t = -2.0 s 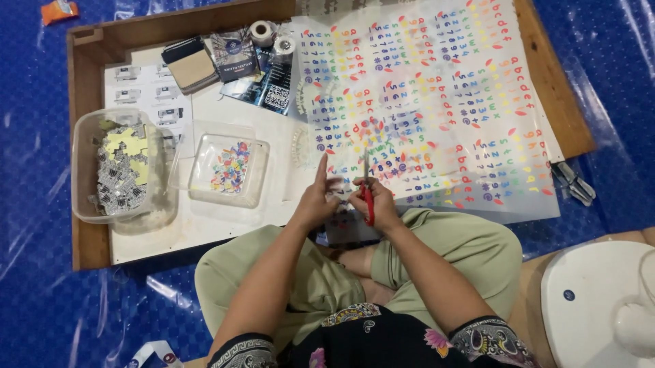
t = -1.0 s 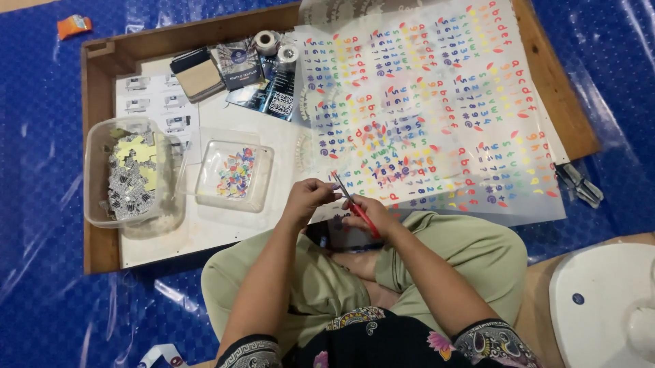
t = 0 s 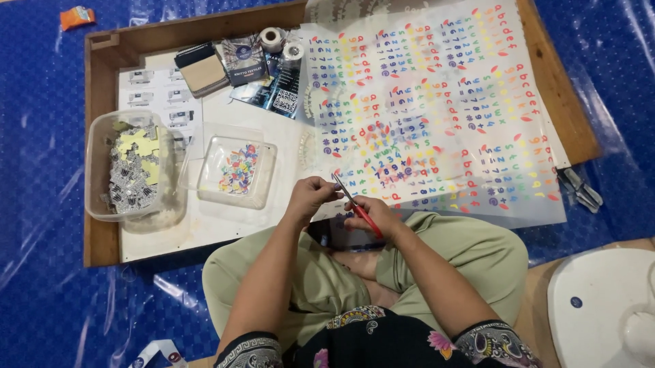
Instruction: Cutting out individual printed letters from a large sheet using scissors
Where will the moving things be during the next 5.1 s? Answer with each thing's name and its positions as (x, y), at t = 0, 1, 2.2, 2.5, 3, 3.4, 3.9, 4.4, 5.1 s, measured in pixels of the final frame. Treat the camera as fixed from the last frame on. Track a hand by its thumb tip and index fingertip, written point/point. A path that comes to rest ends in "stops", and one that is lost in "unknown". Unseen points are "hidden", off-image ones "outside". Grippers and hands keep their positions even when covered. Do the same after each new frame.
red-handled scissors: (355, 205) (355, 205) (377, 192) (377, 191) (372, 194) (354, 204) (354, 204) (376, 189) (410, 174)
small printed letter cutout: (339, 189) (339, 190) (353, 201) (354, 199) (346, 194) (338, 188) (337, 188) (303, 161) hidden
left hand: (334, 188)/(331, 193) (334, 191)/(331, 195) (347, 209)/(348, 208) (350, 204)/(351, 205) (346, 194)/(344, 195) (335, 185)/(330, 190) (333, 187)/(331, 190) (303, 166)/(303, 162) (315, 177)/(307, 161)
right hand: (344, 225)/(347, 212) (345, 222)/(349, 214) (360, 200)/(364, 189) (359, 201)/(364, 190) (355, 203)/(360, 189) (341, 223)/(346, 209) (341, 221)/(346, 212) (360, 195)/(366, 180) (400, 186)/(411, 170)

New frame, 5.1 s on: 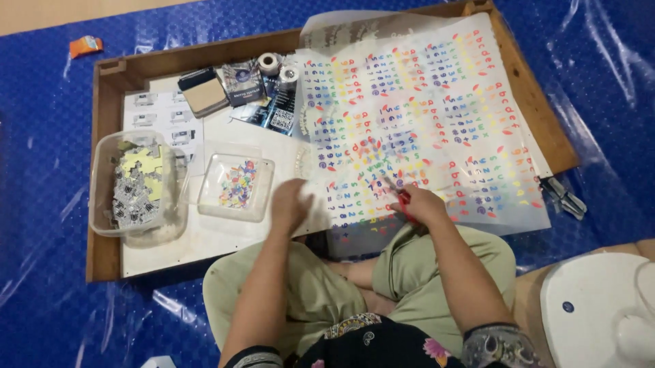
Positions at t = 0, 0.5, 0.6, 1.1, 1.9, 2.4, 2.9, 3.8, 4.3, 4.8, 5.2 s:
red-handled scissors: (401, 196) (393, 200) (394, 200) (394, 201) (370, 209) (381, 195) (358, 225) (347, 215) (350, 213) (356, 209) (348, 217)
translucent strip of printed letters: hidden hidden hidden (353, 209) (348, 192) (345, 204) (329, 194) (334, 202) (339, 204) (330, 198) (326, 197)
left hand: (311, 197)/(304, 182) (340, 215)/(341, 203) (342, 212)/(341, 206) (346, 214)/(346, 205) (328, 189)/(330, 182) (333, 202)/(338, 197) (318, 184)/(317, 184) (329, 196)/(329, 196) (337, 203)/(338, 203) (322, 192)/(322, 187) (318, 187)/(315, 186)
right hand: (392, 208)/(402, 193) (393, 211)/(396, 199) (394, 210)/(396, 199) (394, 211)/(397, 198) (354, 215)/(362, 195) (363, 203)/(372, 189) (347, 236)/(351, 217) (337, 228)/(342, 218) (340, 223)/(346, 216) (343, 219)/(351, 204) (338, 231)/(345, 213)

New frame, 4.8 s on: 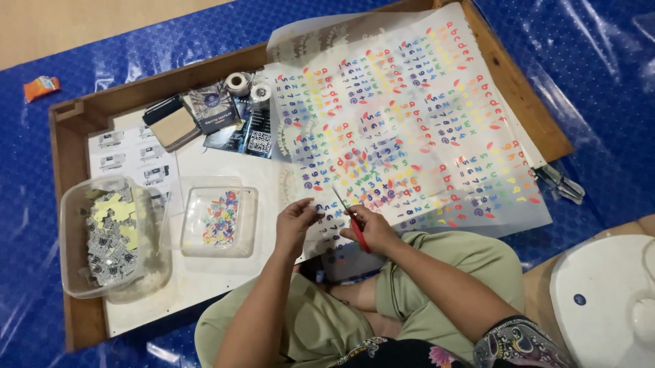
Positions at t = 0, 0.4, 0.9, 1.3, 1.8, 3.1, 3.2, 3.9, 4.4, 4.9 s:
translucent strip of printed letters: (323, 212) (319, 212) (328, 213) (329, 214) (331, 215) (332, 217) stops
left hand: (314, 208)/(313, 202) (308, 204)/(305, 202) (321, 208)/(320, 207) (323, 212)/(323, 208) (329, 213)/(326, 211) (329, 214)/(329, 218) (329, 214)/(329, 218) (333, 219)/(331, 218) (332, 216)/(333, 219) (330, 221)/(332, 223)
right hand: (341, 233)/(346, 214) (337, 246)/(341, 225) (337, 239)/(341, 227) (337, 240)/(339, 229) (335, 241)/(339, 226) (340, 243)/(342, 230) (340, 243)/(342, 230) (345, 245)/(345, 230) stops

